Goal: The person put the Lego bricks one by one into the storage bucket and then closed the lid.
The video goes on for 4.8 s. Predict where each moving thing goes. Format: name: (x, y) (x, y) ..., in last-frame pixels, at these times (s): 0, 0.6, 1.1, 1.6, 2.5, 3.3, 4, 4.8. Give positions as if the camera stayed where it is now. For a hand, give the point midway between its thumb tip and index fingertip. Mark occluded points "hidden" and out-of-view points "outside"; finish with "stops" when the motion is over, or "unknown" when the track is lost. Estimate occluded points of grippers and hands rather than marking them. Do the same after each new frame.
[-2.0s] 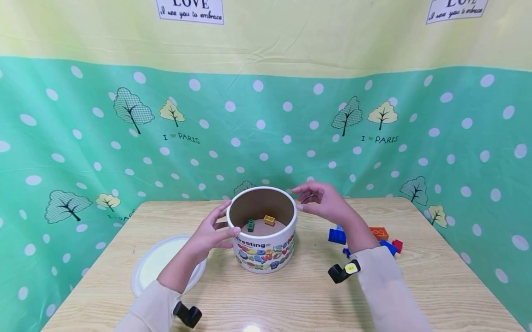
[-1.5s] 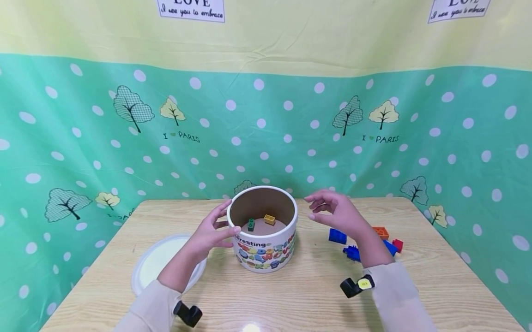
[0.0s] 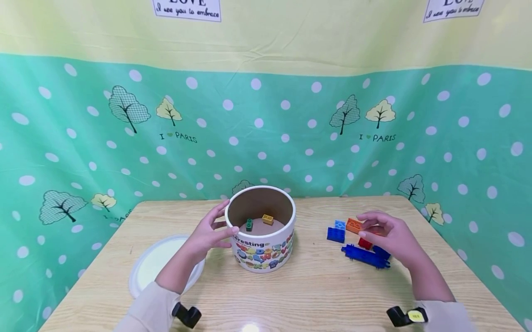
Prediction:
small red brick: (395, 243) (395, 243) (395, 243) (395, 243) (394, 241) (396, 233) (358, 221) (318, 198)
right hand: (358, 228) (383, 234) (395, 234) (395, 242) (396, 245) (395, 237) (358, 222) (318, 198)

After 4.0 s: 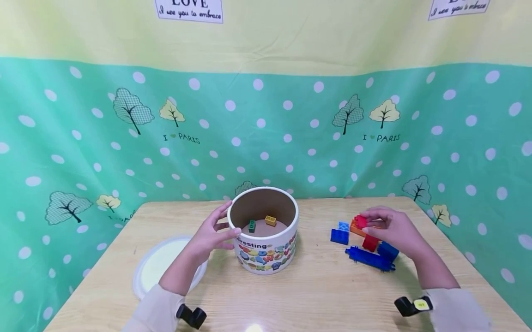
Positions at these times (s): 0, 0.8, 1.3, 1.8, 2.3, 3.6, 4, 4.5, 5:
small red brick: (361, 221) (321, 197) (302, 188) (287, 182) (275, 183) hidden hidden hidden hidden
right hand: (362, 223) (320, 198) (300, 189) (285, 183) (272, 184) (269, 188) (280, 191) (296, 201) (314, 211)

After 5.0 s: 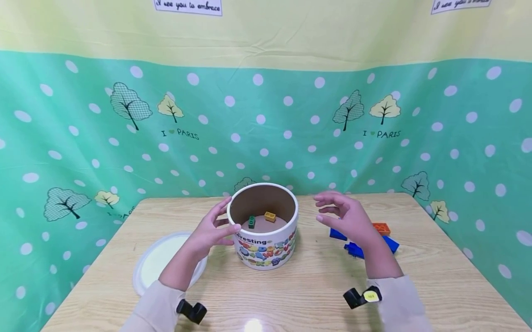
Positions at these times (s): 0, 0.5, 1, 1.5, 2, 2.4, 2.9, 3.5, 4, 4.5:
right hand: (314, 208) (339, 214) (364, 219) (385, 221) (397, 228) (397, 234) (390, 243) (387, 247) (390, 245) (386, 240)

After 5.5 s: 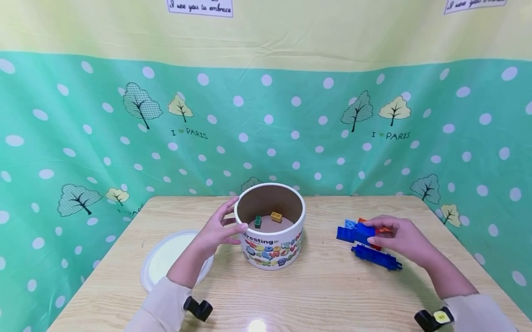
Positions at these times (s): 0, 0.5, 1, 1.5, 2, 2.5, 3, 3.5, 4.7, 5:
tall dark blue brick: (362, 231) (350, 221) (335, 211) (322, 200) (307, 194) (294, 188) (284, 188) (272, 194) hidden hidden
right hand: (365, 233) (352, 222) (335, 211) (322, 199) (307, 193) (293, 188) (280, 187) (270, 194) (283, 188) (294, 189)

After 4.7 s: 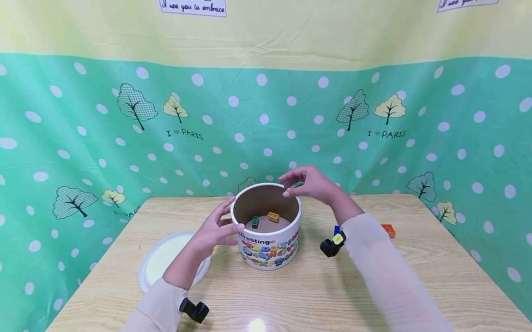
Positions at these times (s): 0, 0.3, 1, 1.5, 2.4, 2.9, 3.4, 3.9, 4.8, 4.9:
right hand: (279, 188) (289, 188) (314, 205) (333, 217) (363, 236) (373, 243) (380, 248) (378, 258) stops

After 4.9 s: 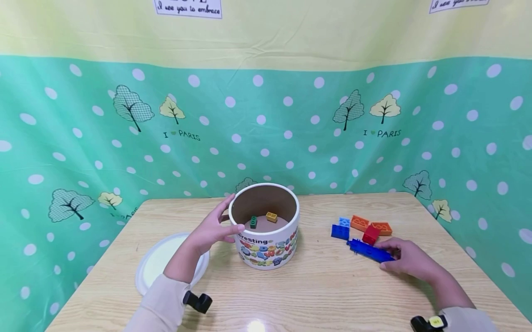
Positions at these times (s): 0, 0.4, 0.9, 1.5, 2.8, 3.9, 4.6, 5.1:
long blue train base piece: (371, 252) (366, 243) (350, 238) (334, 209) (291, 186) (269, 190) (272, 201) (269, 227)
right hand: (376, 259) (374, 252) (360, 246) (343, 216) (299, 189) (275, 189) stops

